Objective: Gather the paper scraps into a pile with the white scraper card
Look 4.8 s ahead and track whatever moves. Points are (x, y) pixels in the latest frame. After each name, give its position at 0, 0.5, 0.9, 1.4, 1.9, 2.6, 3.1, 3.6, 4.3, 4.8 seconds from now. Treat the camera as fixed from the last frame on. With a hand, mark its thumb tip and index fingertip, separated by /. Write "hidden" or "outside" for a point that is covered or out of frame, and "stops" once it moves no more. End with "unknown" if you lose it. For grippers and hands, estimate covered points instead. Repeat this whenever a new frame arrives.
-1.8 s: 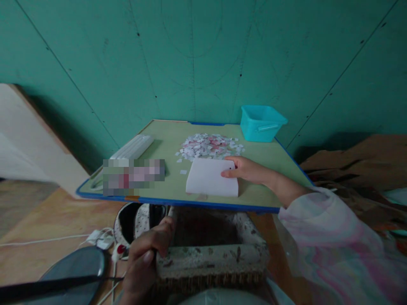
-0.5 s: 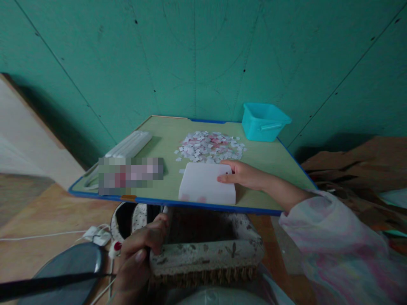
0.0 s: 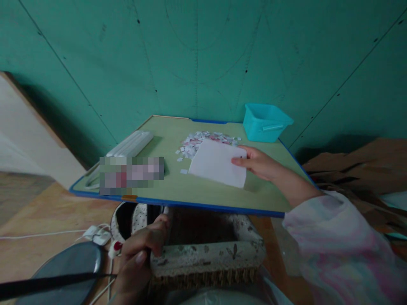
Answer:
white scraper card: (218, 163) (235, 154) (235, 154) (240, 157) (251, 157) (233, 154) (233, 161) (228, 169) (218, 185) (220, 175)
pile of paper scraps: (203, 141) (202, 147) (202, 148) (202, 148) (205, 149) (201, 149) (203, 147) (207, 147) (210, 148) (210, 148)
left hand: (144, 256)/(156, 260) (146, 252)/(158, 261) (144, 256)/(157, 262) (146, 254)/(157, 263) (144, 257)/(156, 263) (145, 255)/(158, 263) (149, 255)/(159, 264) (151, 257)/(160, 266) stops
right hand: (227, 164)/(228, 157) (239, 150)/(245, 149) (241, 150)/(245, 148) (245, 150)/(249, 148) (253, 150)/(258, 149) (239, 151)/(243, 151) (242, 159)/(240, 154) (235, 167)/(236, 165) (226, 183)/(228, 179) (226, 173)/(228, 171)

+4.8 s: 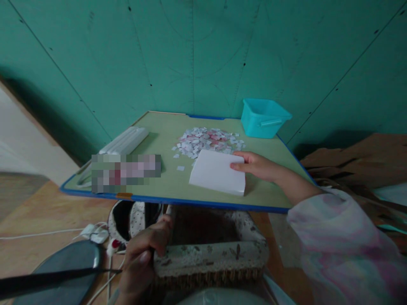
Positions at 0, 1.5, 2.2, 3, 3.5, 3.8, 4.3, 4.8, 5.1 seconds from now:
white scraper card: (218, 171) (222, 181) (238, 150) (241, 152) (239, 156) (227, 160) (239, 153) (234, 155) (240, 155)
pile of paper scraps: (207, 141) (207, 141) (198, 145) stops
right hand: (224, 170)/(226, 168) (228, 179)/(228, 174) (247, 145)/(249, 143) (247, 148)/(251, 146) (245, 151)/(248, 148) (232, 157)/(238, 156) (243, 147)/(249, 147) (241, 151)/(247, 150) (244, 148)/(251, 147)

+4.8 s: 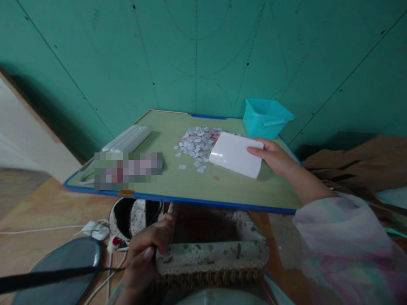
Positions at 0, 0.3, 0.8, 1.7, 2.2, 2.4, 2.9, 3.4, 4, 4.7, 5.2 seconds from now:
right hand: (243, 150)/(249, 150) (246, 148)/(253, 147) (246, 148)/(251, 147) (243, 149)/(247, 148) (245, 149)/(249, 148) (238, 151)/(246, 152) (243, 151)/(249, 151) (246, 144)/(253, 146) (245, 147)/(251, 148) (242, 153)/(248, 151) (233, 151)/(241, 152)

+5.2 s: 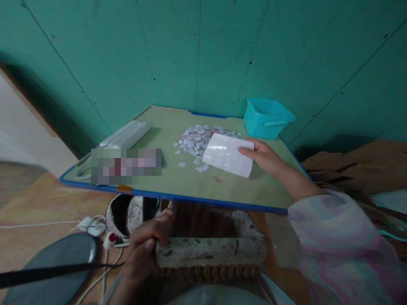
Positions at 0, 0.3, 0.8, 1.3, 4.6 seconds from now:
white scraper card: (228, 154) (234, 156) (228, 157) (229, 162) (220, 180)
floral dustpan with attached brush: (211, 241) (211, 242) (210, 244) (210, 243) (219, 243)
pile of paper scraps: (199, 141) (200, 141) (199, 141) (203, 140) (212, 141)
left hand: (152, 245)/(160, 251) (152, 247)/(160, 254) (150, 248)/(159, 256) (150, 247)/(160, 256) (152, 261)/(164, 259)
right hand: (233, 150)/(241, 151) (238, 147)/(243, 149) (234, 152)/(240, 152) (237, 160)/(238, 156) (228, 177)/(229, 176)

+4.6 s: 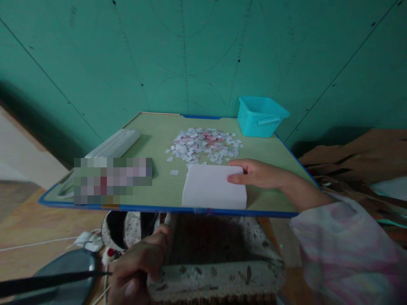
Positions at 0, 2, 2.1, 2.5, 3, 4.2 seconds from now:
white scraper card: (215, 186) (233, 154) (232, 155) (230, 162) (234, 163) (230, 177)
pile of paper scraps: (203, 146) (193, 146) (192, 147) (196, 145) stops
left hand: (134, 296)/(155, 284) (123, 301)/(154, 288) outside/(155, 287) (141, 287)/(155, 288) (138, 290)/(153, 290) (140, 285)/(155, 286)
right hand: (223, 184)/(224, 182) (237, 144)/(241, 141) (236, 145)/(239, 141) (233, 153)/(234, 148) (238, 153)/(239, 147) (232, 167)/(230, 159)

